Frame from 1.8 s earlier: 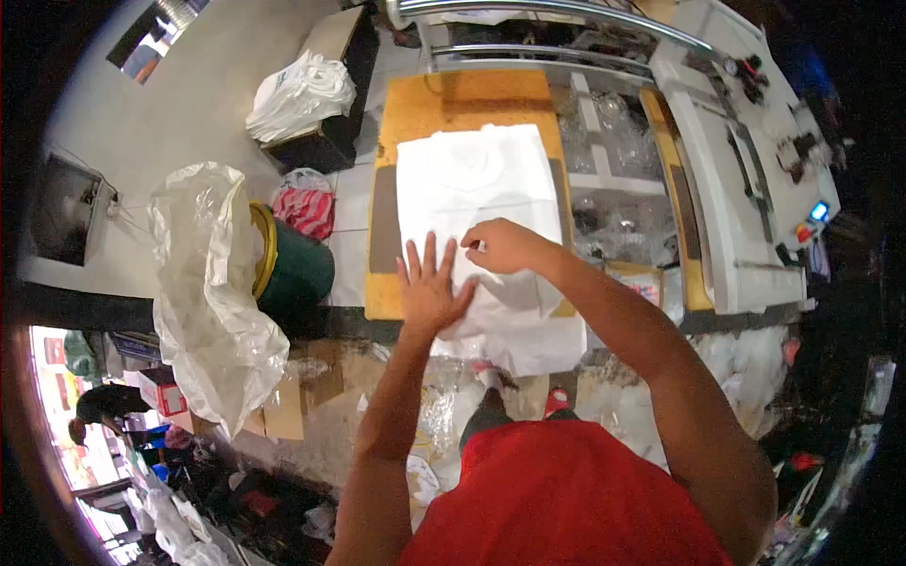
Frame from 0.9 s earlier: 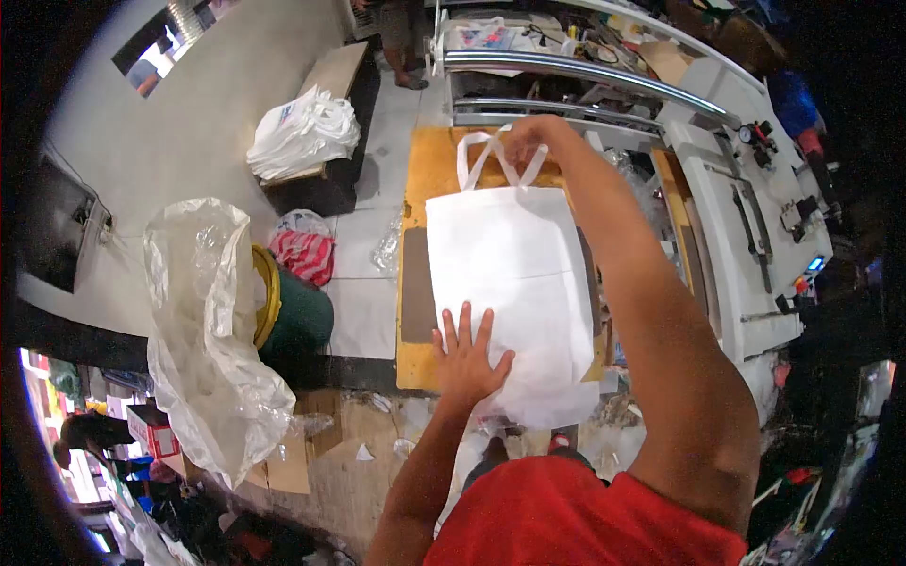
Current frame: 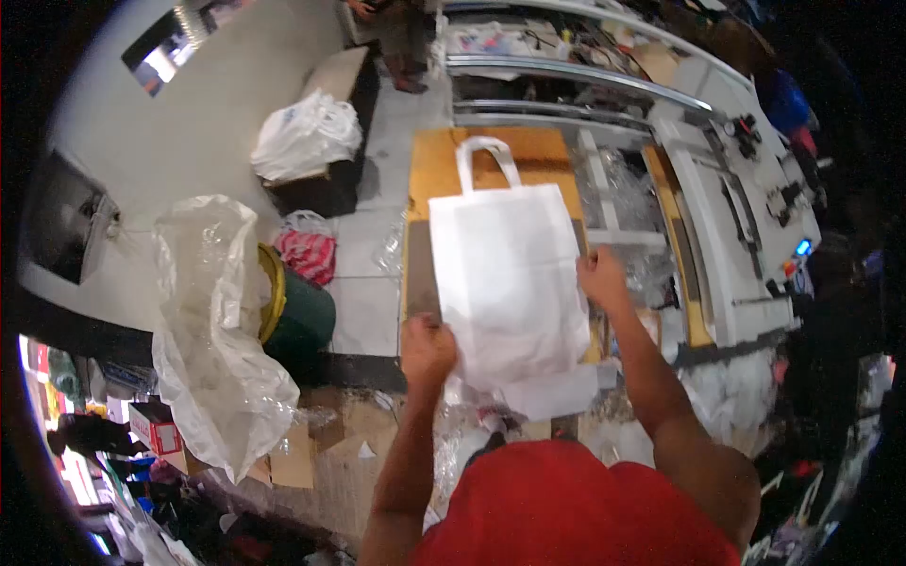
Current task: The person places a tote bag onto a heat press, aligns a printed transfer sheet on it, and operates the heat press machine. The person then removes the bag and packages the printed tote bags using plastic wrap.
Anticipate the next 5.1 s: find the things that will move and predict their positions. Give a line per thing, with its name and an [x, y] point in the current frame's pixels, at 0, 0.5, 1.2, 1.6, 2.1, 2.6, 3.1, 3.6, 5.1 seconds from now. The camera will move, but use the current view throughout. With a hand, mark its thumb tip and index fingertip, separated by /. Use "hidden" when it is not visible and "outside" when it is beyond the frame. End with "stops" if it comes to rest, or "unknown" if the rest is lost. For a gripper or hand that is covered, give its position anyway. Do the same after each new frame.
left hand: [450, 325]/[432, 315] [429, 316]/[412, 312] [431, 309]/[416, 304] [494, 300]/[499, 260] [488, 316]/[496, 249] [493, 320]/[501, 248] [466, 281]/[456, 252] [483, 496]/[473, 490] [483, 349]/[475, 342]
right hand: [581, 255]/[592, 253] [575, 304]/[581, 297] [578, 300]/[584, 292] [539, 285]/[527, 262] [554, 306]/[539, 251] [560, 315]/[543, 251] [607, 287]/[611, 263] [641, 353]/[642, 352] [638, 331]/[638, 327]

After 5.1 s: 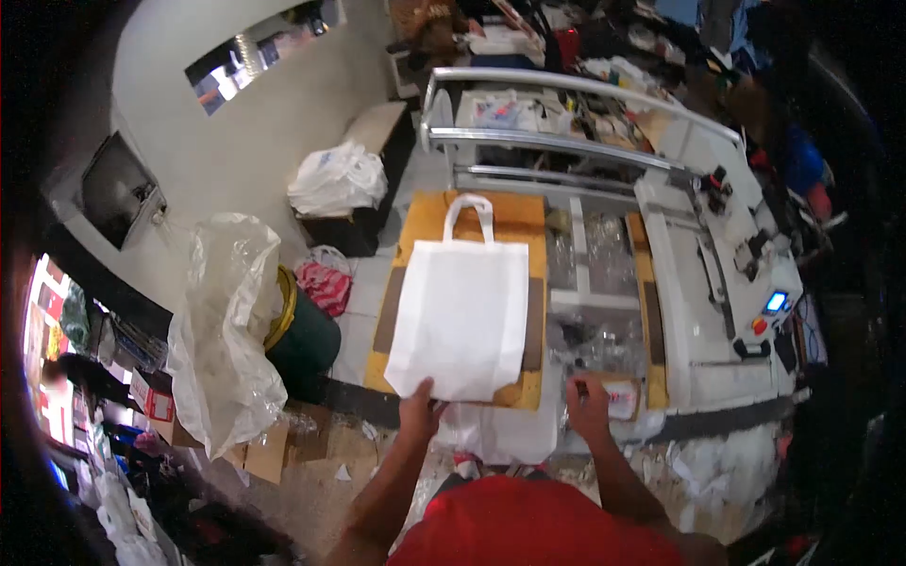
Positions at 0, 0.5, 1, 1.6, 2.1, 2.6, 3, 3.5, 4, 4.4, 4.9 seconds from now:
white tote bag: [462, 314] [432, 239] [468, 314] [470, 319] [464, 316] stops
left hand: [427, 377]/[425, 373] [435, 303]/[472, 291] [461, 388]/[469, 361] [414, 325]/[393, 321] [408, 331]/[400, 318] [405, 328]/[395, 315] [416, 325]/[407, 302] [445, 342]/[454, 297] [449, 316]/[449, 309] [446, 302]/[446, 302] [424, 358]/[449, 310]
right hand: [569, 381]/[573, 378] [566, 310]/[547, 311] [514, 332]/[528, 318] [523, 324]/[536, 313] [514, 324]/[524, 313] [512, 323]/[523, 313] [513, 321]/[524, 310] [473, 323]/[472, 298] [478, 317]/[478, 313] [471, 304]/[470, 304] [481, 363]/[473, 306]

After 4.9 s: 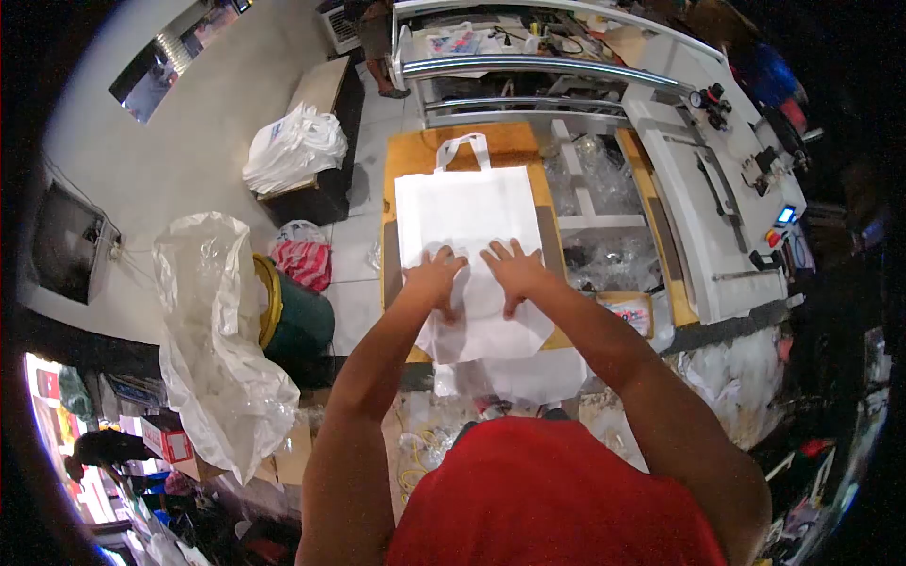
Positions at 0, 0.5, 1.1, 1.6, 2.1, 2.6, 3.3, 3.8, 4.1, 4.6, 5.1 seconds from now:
white tote bag: [471, 258] [471, 259] [473, 257] [471, 256] [471, 253] [471, 257] [472, 256] [472, 256] [478, 254] [490, 256] [480, 249]
left hand: [447, 318]/[462, 258] [427, 330]/[448, 254] [441, 324]/[455, 246] [464, 320]/[461, 243] [459, 309]/[467, 243] [459, 315]/[474, 246] [462, 317]/[477, 248] [467, 322]/[477, 246] [466, 319]/[477, 246] [465, 318]/[484, 241] [473, 320]/[476, 248]
right hand: [509, 309]/[486, 249] [515, 317]/[487, 247] [512, 315]/[489, 249] [507, 315]/[488, 244] [508, 312]/[491, 241] [488, 299]/[488, 248] [513, 291]/[490, 245] [516, 290]/[506, 243] [586, 268]/[597, 261] [618, 320]/[617, 310] [618, 307]/[616, 295]

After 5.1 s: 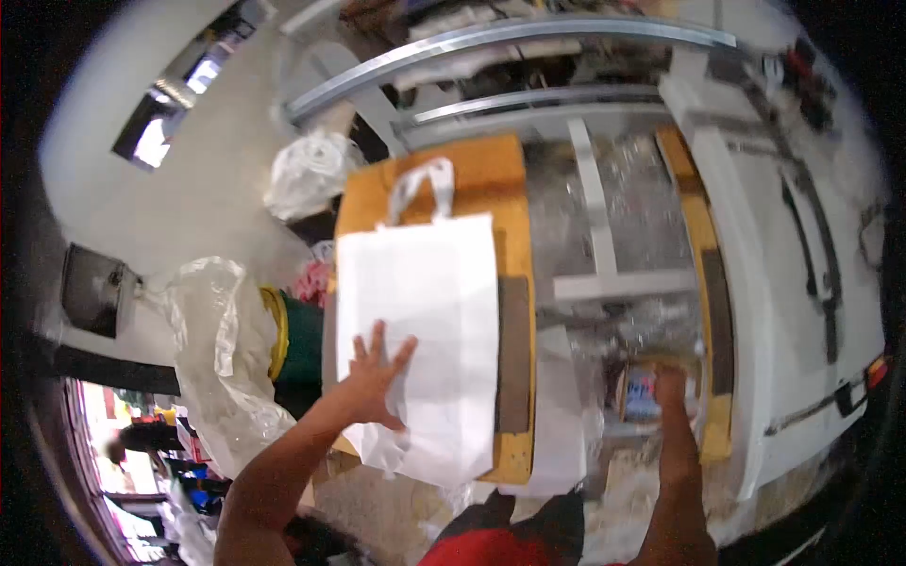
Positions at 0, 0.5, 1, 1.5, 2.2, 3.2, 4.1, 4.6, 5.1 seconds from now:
white tote bag: [418, 340] [410, 352] [396, 355] stops
printed logo transfer sheet: [647, 392] [657, 401] [557, 380] [457, 338] stops
right hand: [657, 377]/[658, 361] [661, 396]/[662, 392] [564, 402]/[564, 386] [461, 314]/[464, 313] [460, 315]/[471, 311] [458, 315]/[466, 315] [457, 314]/[468, 312] [452, 317]/[465, 312] [460, 313]/[471, 309]

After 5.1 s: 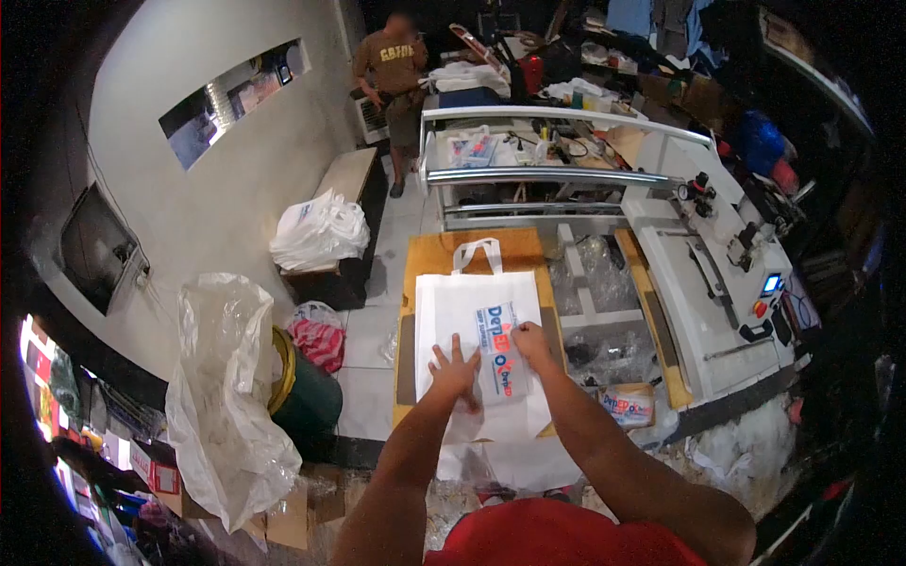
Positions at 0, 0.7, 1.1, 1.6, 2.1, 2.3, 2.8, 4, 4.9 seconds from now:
printed logo transfer sheet: [501, 351] [491, 323] [477, 347] [480, 344] [475, 345] [478, 343] [478, 344] [479, 347] [474, 352]
left hand: [475, 408]/[478, 346] [468, 400]/[462, 341] [467, 385]/[461, 354] [472, 407]/[454, 353] [473, 407]/[452, 352] [472, 405]/[454, 353] [472, 405]/[456, 354] [472, 406]/[464, 365] [477, 416]/[476, 408]
right hand: [514, 328]/[517, 329] [494, 299]/[494, 295] [469, 329]/[466, 324] [508, 376]/[519, 354] [505, 374]/[518, 351] unknown

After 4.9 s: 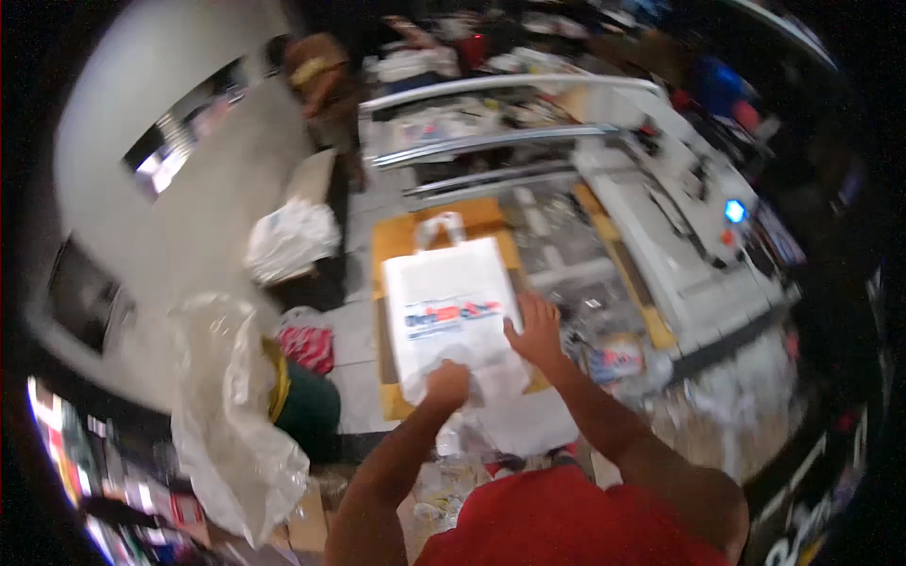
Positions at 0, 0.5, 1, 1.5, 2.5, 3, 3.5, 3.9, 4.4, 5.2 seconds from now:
sliding heat press head with control panel: [679, 229] [677, 231] [633, 238] [522, 271] [453, 294] stops
white tote bag: [518, 423] [518, 423] [518, 423] [518, 423] [518, 423] [532, 428] [537, 412] [536, 411] stops
left hand: [459, 382]/[458, 376] [462, 376]/[459, 374] [463, 378]/[459, 373] [445, 418]/[443, 400] [442, 540]/[443, 540] [436, 505]/[432, 505] [497, 496]/[487, 494] [529, 442]/[524, 450] [562, 551]/[547, 552] [627, 564]/outside
right hand: [511, 317]/[523, 294] [708, 259]/[721, 254] [664, 276]/[675, 268] [522, 325]/[538, 318] [579, 406]/[581, 404] [566, 404]/[581, 388] [569, 405]/[573, 406] [569, 402]/[575, 396] [726, 341]/[724, 341] [707, 283]/[701, 281]

